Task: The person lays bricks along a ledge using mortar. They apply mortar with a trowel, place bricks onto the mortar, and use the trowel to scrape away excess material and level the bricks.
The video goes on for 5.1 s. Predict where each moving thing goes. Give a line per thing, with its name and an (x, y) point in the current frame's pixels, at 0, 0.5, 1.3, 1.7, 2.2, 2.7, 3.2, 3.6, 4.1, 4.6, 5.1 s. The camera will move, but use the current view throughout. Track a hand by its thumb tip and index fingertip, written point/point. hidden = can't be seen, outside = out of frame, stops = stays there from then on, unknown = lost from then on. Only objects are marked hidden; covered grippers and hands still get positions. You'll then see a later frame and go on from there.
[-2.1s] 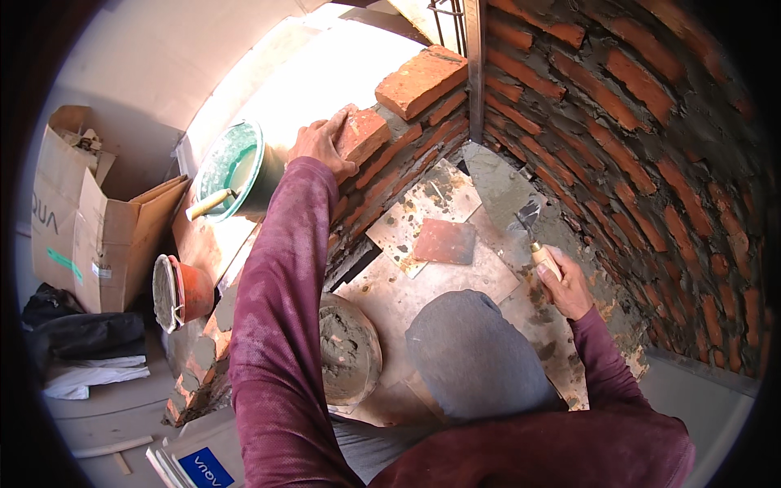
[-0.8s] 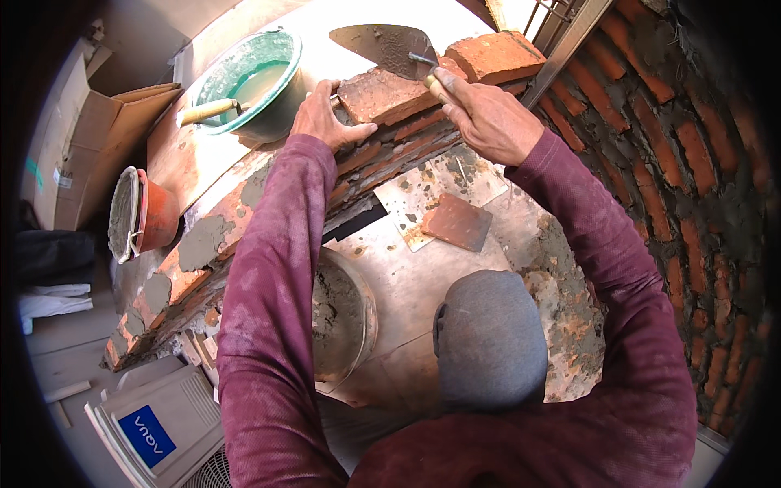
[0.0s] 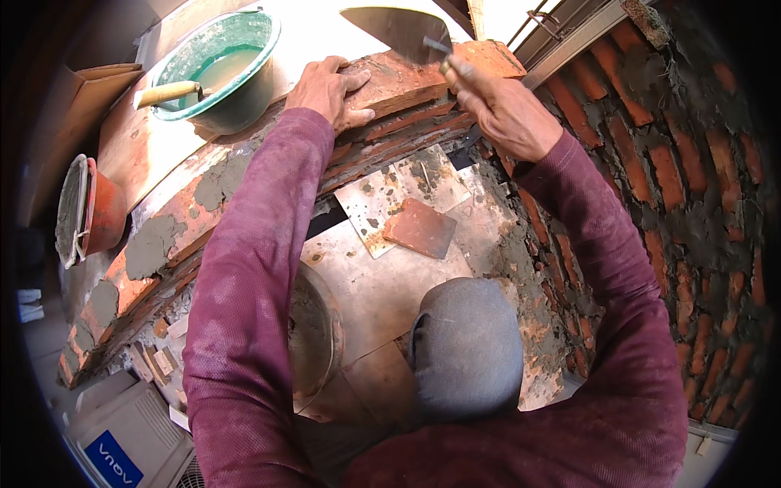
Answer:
steel trowel with wooden handle: (421, 40) (475, 54) (408, 60) (408, 61) (438, 111) (428, 17) (311, 28) (274, 259) (234, 285) (226, 311) (272, 318)
rough red brick: (393, 83) (394, 81) (373, 95) (375, 94) (400, 82) (376, 87) stops
mortar-coated bucket: (305, 332) (305, 332) (305, 332) (305, 332) (305, 332) (305, 332) (305, 332) (305, 332) (238, 364) (227, 372) (242, 379)
left hand: (367, 114)/(365, 74) (361, 111)/(363, 70) (328, 110)/(329, 79) (329, 110)/(330, 81) (350, 116)/(365, 86) (418, 152)/(402, 92) (426, 194)/(428, 128) (203, 329)/(219, 335) (210, 338)/(204, 324) (194, 342)/(191, 329) (213, 354)/(208, 347)
right hand: (459, 89)/(452, 59) (469, 67)/(453, 37) (445, 77)/(434, 57) (445, 78)/(428, 59) (485, 136)/(492, 133) (472, 25)/(478, 25) (364, 10)/(336, 8) (332, 239)/(328, 229) (277, 293)/(269, 279) (266, 316)/(259, 304) (318, 334)/(317, 326)

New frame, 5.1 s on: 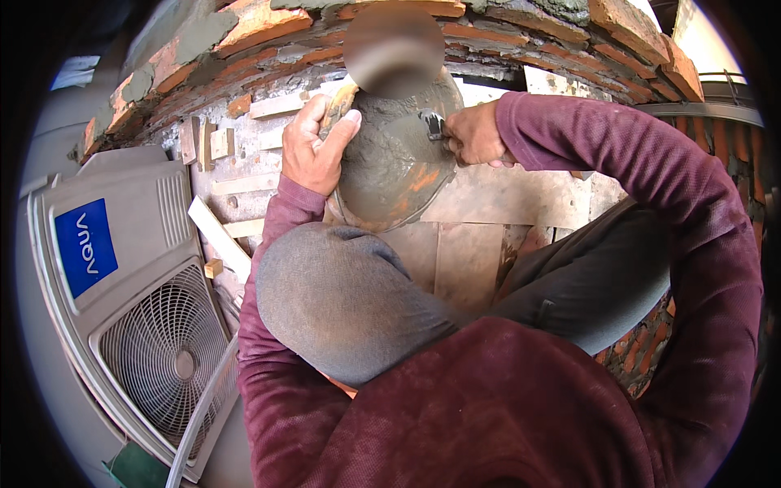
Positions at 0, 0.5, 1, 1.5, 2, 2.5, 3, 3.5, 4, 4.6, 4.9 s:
steel trowel with wooden handle: (421, 127) (415, 161) (516, 59) (587, 7) (553, 44) (544, 23) (560, 19) outside (569, 53) (384, 62) (409, 127)
mortar-coated bucket: (393, 149) (389, 119) (360, 122) (359, 125) (354, 129) (368, 121) (362, 124) (370, 120) (368, 119) (376, 121) (372, 124)
left hand: (352, 113)/(343, 107) (337, 108)/(335, 93) (283, 129)/(288, 121) (281, 134)/(285, 125) (277, 138)/(280, 129) (304, 120)/(307, 117) (297, 122)/(298, 119) (309, 107)/(305, 110) (294, 101)/(294, 105) (322, 84)/(315, 88) (324, 85)/(318, 87)
right hand: (466, 167)/(464, 161) (460, 192)/(459, 187) (587, 119)/(576, 109) (602, 61)/(605, 39) (580, 86)/(586, 94) (578, 37)/(563, 56) (589, 40)/(600, 71) outside/(634, 2) (594, 96)/(601, 103) (453, 86)/(451, 62) (450, 140)/(448, 123)

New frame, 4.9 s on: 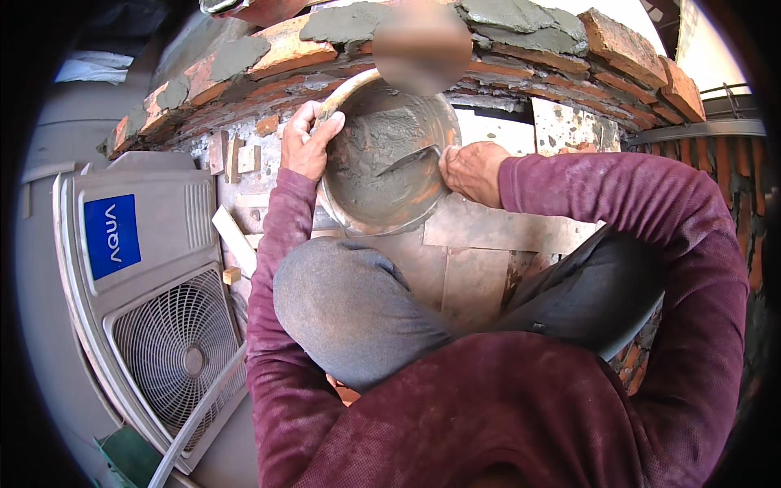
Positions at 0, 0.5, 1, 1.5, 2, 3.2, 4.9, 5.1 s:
steel trowel with wooden handle: (421, 156) (430, 146) (410, 189) (423, 191) (430, 159) (502, 51) (465, 57) (460, 64)
mortar-coated bucket: (387, 152) (396, 171) (398, 149) (389, 142) (370, 134) (368, 148) (416, 159) (416, 159)
left hand: (345, 115)/(340, 116) (385, 132)/(378, 118) (367, 123)/(361, 109) (350, 129)/(344, 122) (304, 151)/(314, 157) (295, 182)/(308, 176) (273, 436)/(262, 443) (305, 420)/(298, 443)
right hand: (458, 169)/(456, 153) (471, 171)/(468, 163) (434, 211)/(446, 222) (459, 202)/(465, 214) (478, 177)/(477, 189) (541, 84)/(544, 99) (561, 78)/(548, 57) (558, 90)/(541, 66)

